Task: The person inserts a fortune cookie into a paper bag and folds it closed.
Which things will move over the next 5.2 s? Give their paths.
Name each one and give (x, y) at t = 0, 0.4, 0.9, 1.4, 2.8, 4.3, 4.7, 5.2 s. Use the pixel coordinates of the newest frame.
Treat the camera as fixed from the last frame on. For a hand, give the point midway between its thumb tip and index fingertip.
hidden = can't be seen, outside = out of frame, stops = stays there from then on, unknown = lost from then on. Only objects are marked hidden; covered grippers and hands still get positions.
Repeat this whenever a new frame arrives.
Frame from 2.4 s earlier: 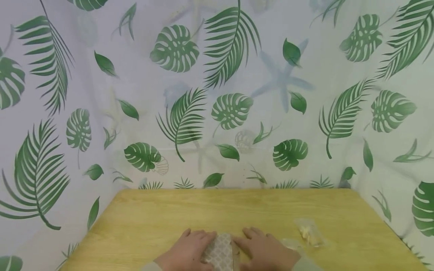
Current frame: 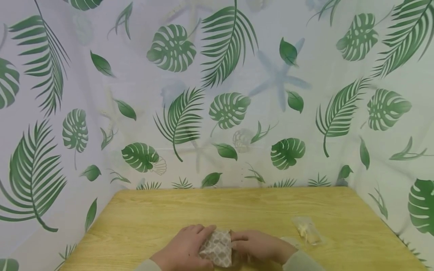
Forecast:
right hand: (233, 234) (237, 239) (236, 236) (241, 248) (245, 233) (290, 236) (287, 241) (286, 241)

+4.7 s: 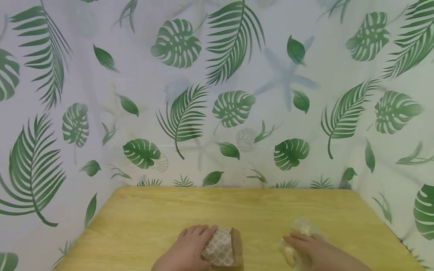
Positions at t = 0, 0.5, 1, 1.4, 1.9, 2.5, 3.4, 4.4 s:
fortune cookie in clear wrapper: (291, 254) (288, 251) (288, 253) (279, 252) (276, 252) (263, 244) (242, 250) (244, 249)
right hand: (289, 243) (288, 243) (289, 244) (283, 244) (279, 244) (264, 236) (244, 243) (245, 238)

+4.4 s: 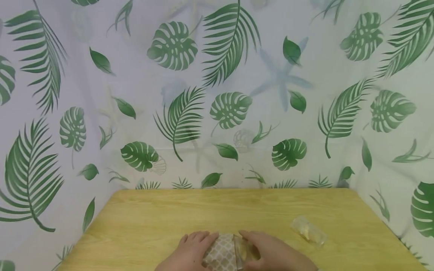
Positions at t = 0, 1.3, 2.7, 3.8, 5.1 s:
fortune cookie in clear wrapper: (309, 232) (309, 232) (309, 232) hidden (281, 242)
right hand: (244, 239) (251, 245) (246, 247) (277, 219) (280, 233)

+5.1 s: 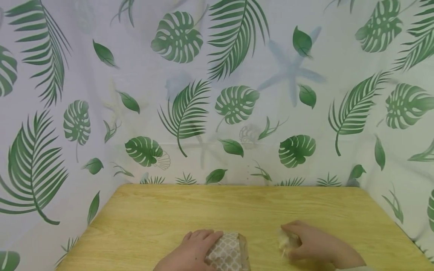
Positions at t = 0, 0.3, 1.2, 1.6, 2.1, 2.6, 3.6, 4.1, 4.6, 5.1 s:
fortune cookie in clear wrapper: (288, 242) (279, 245) (264, 251) (256, 253) (250, 252) (250, 252) (252, 252) (253, 255) (249, 256) (245, 241)
right hand: (286, 233) (277, 236) (265, 241) (257, 245) (247, 245) (248, 244) (249, 243) (251, 248) (243, 252) (256, 221)

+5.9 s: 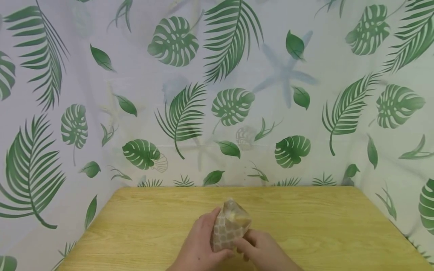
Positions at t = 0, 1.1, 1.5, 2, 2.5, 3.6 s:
patterned brown paper bag: (230, 230) (234, 233) (236, 230) (234, 229) (233, 226) (235, 222)
left hand: (233, 219) (221, 218) (220, 218) (219, 218) (218, 215) (221, 217)
right hand: (240, 232) (257, 216) (260, 216) (258, 214) (257, 218) (251, 215)

